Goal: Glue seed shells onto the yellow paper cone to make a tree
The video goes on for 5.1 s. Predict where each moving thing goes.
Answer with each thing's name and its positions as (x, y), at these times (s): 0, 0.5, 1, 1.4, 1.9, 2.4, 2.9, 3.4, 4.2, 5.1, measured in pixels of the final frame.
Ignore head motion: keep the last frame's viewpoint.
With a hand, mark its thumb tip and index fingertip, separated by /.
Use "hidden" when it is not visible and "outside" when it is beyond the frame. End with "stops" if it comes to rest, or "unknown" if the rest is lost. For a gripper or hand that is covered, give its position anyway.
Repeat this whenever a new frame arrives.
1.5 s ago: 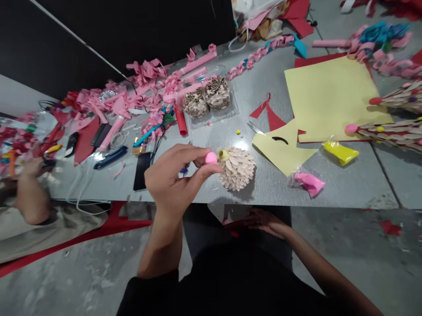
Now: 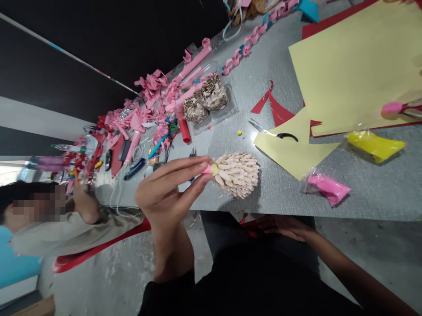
seed shell cone tree: (237, 175) (237, 175) (237, 175) (237, 175) (234, 172) (262, 155) (264, 157) (262, 157) (260, 158) (258, 159)
pink clay ball: (206, 169) (204, 170) (204, 170) (204, 170) (213, 158) (208, 169) (213, 170) hidden hidden hidden
left hand: (212, 171)/(212, 166) (210, 174)/(206, 156) (211, 123)/(216, 140) (142, 126)/(201, 122) (232, 200)/(198, 177) (253, 180)/(222, 154) (253, 181)/(223, 156) (252, 181)/(222, 158) stops
right hand: (273, 214)/(259, 220) (272, 217)/(259, 219) (268, 211)/(260, 217) (267, 221)/(259, 218) (203, 191)/(197, 161) (191, 185)/(194, 176) (198, 187)/(200, 177) (194, 189)/(203, 178) (199, 187)/(210, 176) (193, 189)/(215, 180)

